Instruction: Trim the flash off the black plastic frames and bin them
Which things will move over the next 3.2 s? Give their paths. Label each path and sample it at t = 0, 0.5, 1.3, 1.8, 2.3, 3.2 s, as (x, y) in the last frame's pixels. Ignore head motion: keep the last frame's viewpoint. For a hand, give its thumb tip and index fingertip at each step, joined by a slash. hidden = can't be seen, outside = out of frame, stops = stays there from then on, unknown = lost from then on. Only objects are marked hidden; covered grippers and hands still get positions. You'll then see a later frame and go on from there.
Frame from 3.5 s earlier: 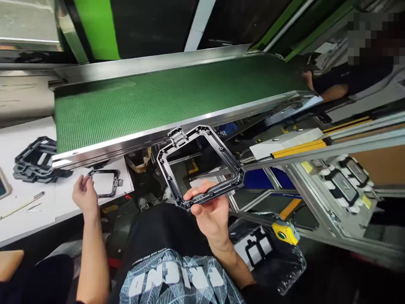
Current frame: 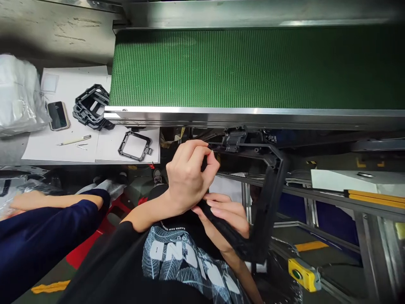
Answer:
black plastic frame with hinge: (242, 190) (263, 183) (280, 188) (290, 184) (295, 191) (278, 184)
left hand: (208, 152)/(210, 154) (211, 156)/(214, 156) (206, 146)/(205, 146) (218, 155)/(203, 158) (222, 156)/(214, 163) (222, 170)/(229, 134)
right hand: (200, 204)/(211, 212) (222, 216)/(247, 218) (235, 222)/(267, 222) (241, 218)/(272, 218) (243, 228)/(277, 227) (282, 235)/(292, 216)

